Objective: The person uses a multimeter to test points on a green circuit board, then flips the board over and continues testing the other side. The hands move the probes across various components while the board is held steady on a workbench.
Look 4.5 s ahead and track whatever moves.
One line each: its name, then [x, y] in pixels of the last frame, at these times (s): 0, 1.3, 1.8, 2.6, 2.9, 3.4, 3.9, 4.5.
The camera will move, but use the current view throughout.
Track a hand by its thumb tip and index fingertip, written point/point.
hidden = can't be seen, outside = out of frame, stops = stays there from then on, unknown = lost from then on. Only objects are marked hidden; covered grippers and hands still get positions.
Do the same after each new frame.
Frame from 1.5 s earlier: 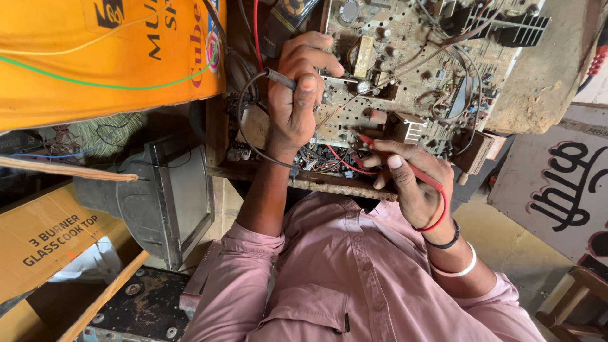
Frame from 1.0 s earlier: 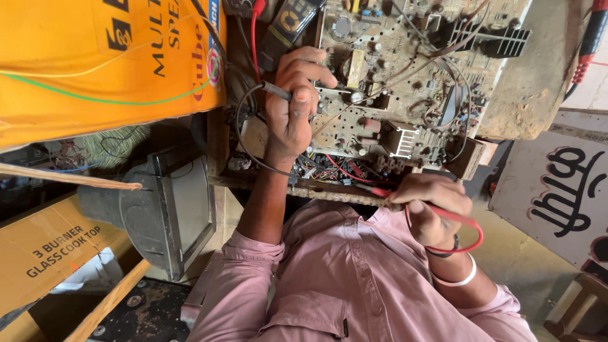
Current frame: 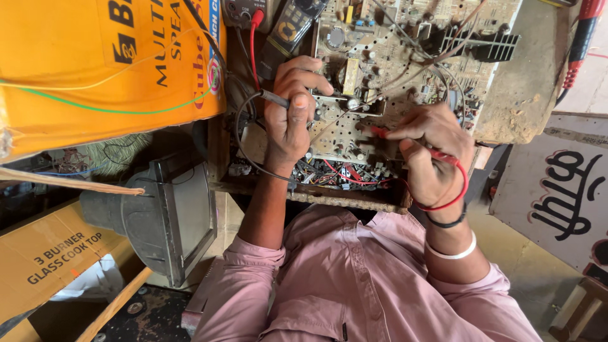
red multimeter probe: [414, 145] [416, 130] [481, 166] [467, 137] [455, 140] [441, 135] [444, 142] [440, 138]
right hand: [409, 146]/[395, 138] [411, 129]/[395, 128] [502, 173]/[495, 162] [454, 131]/[454, 118] [448, 136]/[438, 117] [428, 136]/[423, 114] [435, 140]/[426, 122] [426, 139]/[420, 118]

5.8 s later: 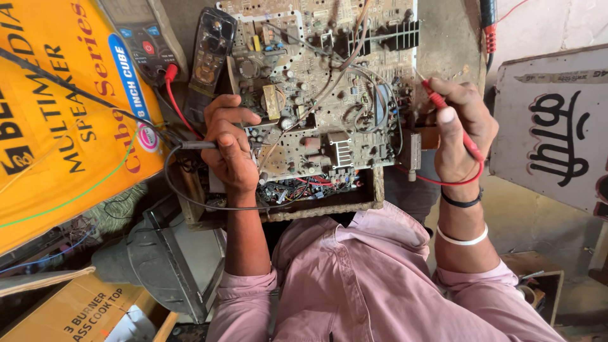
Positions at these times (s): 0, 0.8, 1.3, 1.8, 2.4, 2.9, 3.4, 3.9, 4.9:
red multimeter probe: [453, 121] [451, 104] [434, 98] [418, 96] [414, 94] [420, 95] [450, 95] stops
right hand: [443, 108]/[436, 87] [418, 94]/[420, 87] [417, 96]/[410, 78] [396, 94]/[405, 91] [392, 88]/[401, 84] [400, 88]/[406, 91] [436, 85]/[432, 91] [445, 83]/[437, 91] [442, 79]/[434, 87]

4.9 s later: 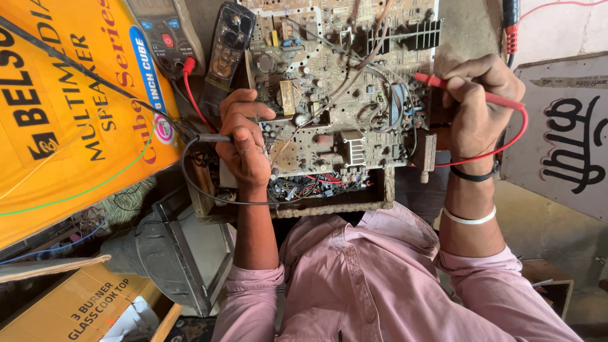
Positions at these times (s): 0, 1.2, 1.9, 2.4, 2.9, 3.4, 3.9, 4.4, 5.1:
red multimeter probe: [469, 92] [443, 98] [451, 99] [441, 99] [445, 99] [442, 98] [443, 98] [445, 99] [439, 97]
right hand: [460, 78]/[451, 86] [426, 86]/[428, 83] [437, 83]/[435, 84] [420, 91]/[423, 84] [428, 87]/[428, 84] [422, 88]/[424, 84] [425, 84]/[424, 82] [429, 85]/[428, 83] [421, 91]/[422, 83]

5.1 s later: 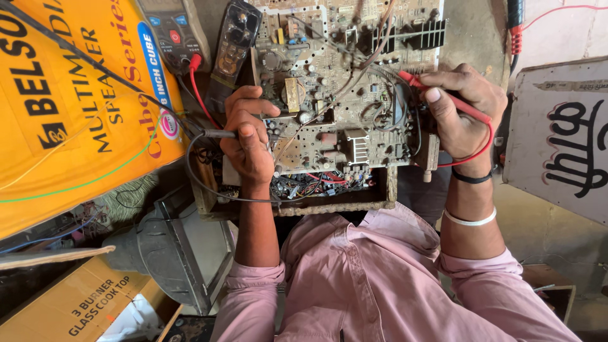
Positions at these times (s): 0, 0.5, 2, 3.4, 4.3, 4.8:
red multimeter probe: [444, 97] [442, 95] [432, 101] [496, 90] [483, 114] [482, 114]
right hand: [426, 90]/[428, 82] [427, 85]/[426, 78] [420, 99]/[421, 95] [540, 95]/[496, 75] [471, 100]/[463, 94] [465, 102]/[458, 95]

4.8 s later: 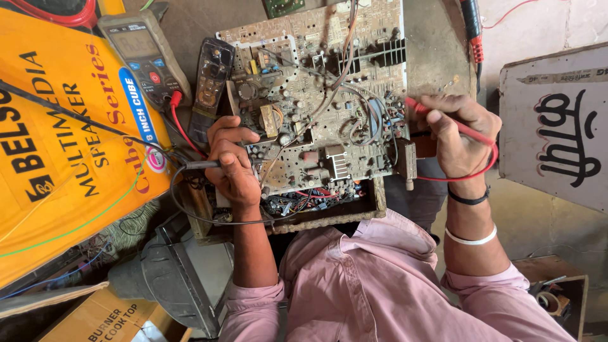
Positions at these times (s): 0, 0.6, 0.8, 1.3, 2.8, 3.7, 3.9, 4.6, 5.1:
red multimeter probe: [449, 122] [447, 120] [448, 121] [445, 121] [458, 128] [469, 124] stops
right hand: [432, 112]/[425, 106] [433, 109]/[427, 101] [432, 112]/[425, 105] [429, 111]/[424, 107] [453, 122]/[436, 120] [461, 114]/[444, 116] stops

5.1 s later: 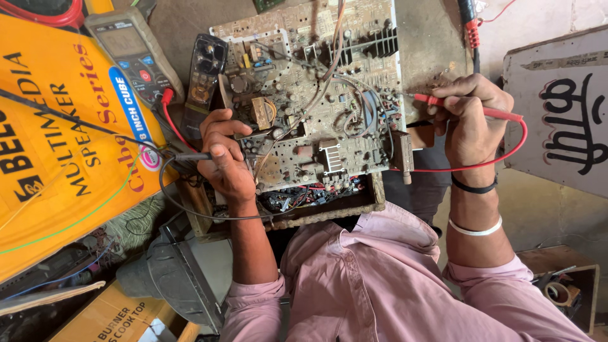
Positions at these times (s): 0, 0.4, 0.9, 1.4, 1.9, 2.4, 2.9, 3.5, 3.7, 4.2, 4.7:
red multimeter probe: [467, 106] [465, 110] [469, 116] [470, 115] [470, 115] [468, 116] [460, 116] [465, 116] [434, 158] [404, 170] [400, 169]
right hand: [459, 100]/[440, 102] [458, 101]/[438, 102] [461, 112]/[441, 112] [460, 112]/[441, 114] [460, 112]/[442, 113] [456, 112]/[440, 113] [452, 112]/[434, 112] [452, 108]/[437, 112] [420, 142]/[411, 145] [390, 158]/[379, 150] [385, 154]/[375, 149]

